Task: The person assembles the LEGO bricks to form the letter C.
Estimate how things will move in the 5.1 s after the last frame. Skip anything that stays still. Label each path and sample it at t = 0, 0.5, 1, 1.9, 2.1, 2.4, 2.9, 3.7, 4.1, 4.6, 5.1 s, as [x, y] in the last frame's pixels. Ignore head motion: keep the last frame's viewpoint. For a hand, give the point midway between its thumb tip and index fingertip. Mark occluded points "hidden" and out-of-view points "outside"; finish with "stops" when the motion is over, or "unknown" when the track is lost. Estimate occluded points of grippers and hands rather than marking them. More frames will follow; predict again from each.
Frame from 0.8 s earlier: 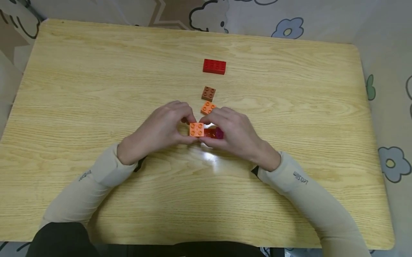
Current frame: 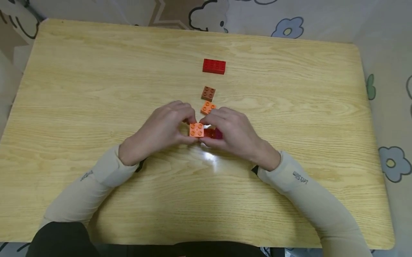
bright orange square brick: [208, 108] [208, 108] [208, 108] [208, 108] [208, 108] [208, 108] [208, 108] [209, 109] [207, 108] [205, 108] [200, 103]
left hand: [195, 133] [195, 133] [195, 134] [192, 131] [190, 120] [200, 110] [206, 109] [206, 110] [204, 110] [202, 110] [197, 107]
right hand: [200, 132] [200, 133] [211, 133] [217, 136] stops

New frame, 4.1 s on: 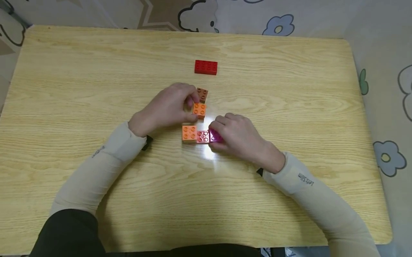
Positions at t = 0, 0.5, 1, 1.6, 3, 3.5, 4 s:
bright orange square brick: [199, 110] [197, 109] [192, 105] [186, 107] [188, 127] stops
left hand: [197, 112] [195, 111] [190, 109] [184, 110] [185, 129] stops

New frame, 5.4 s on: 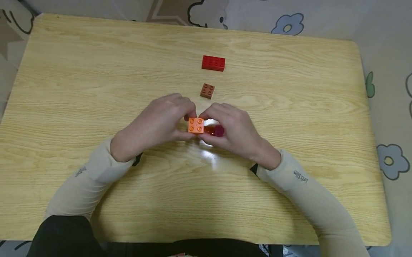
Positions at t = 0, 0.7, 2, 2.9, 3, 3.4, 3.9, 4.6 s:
right hand: [199, 128] [199, 131] [199, 131] [212, 110] [213, 105] [216, 84] [213, 69] [209, 65]

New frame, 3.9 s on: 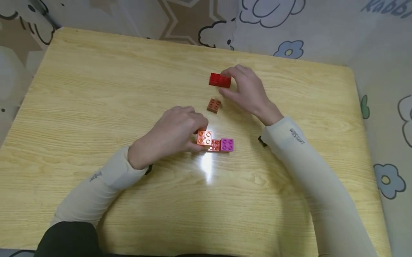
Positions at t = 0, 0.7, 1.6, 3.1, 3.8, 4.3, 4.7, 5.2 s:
long red brick: [220, 80] [219, 80] [224, 83] [225, 110] [223, 130] [221, 135] stops
right hand: [220, 84] [217, 80] [222, 84] [219, 111] [217, 129] [213, 135] [212, 136] [209, 137]

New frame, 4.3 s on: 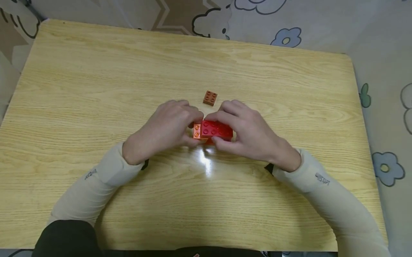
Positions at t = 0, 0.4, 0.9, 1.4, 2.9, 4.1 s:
right hand: [209, 130] [208, 131] [205, 132] [204, 132] [207, 133] [218, 95]

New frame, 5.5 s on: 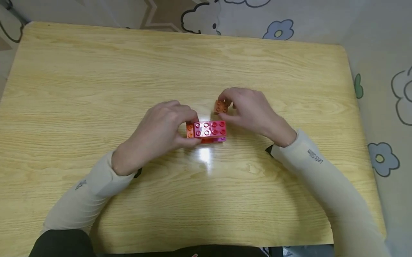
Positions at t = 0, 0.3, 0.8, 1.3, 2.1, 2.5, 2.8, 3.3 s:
brown square brick: [221, 107] [222, 116] [228, 128] stops
right hand: [219, 110] [220, 120] [220, 130] [221, 131] [221, 134] [222, 133] stops

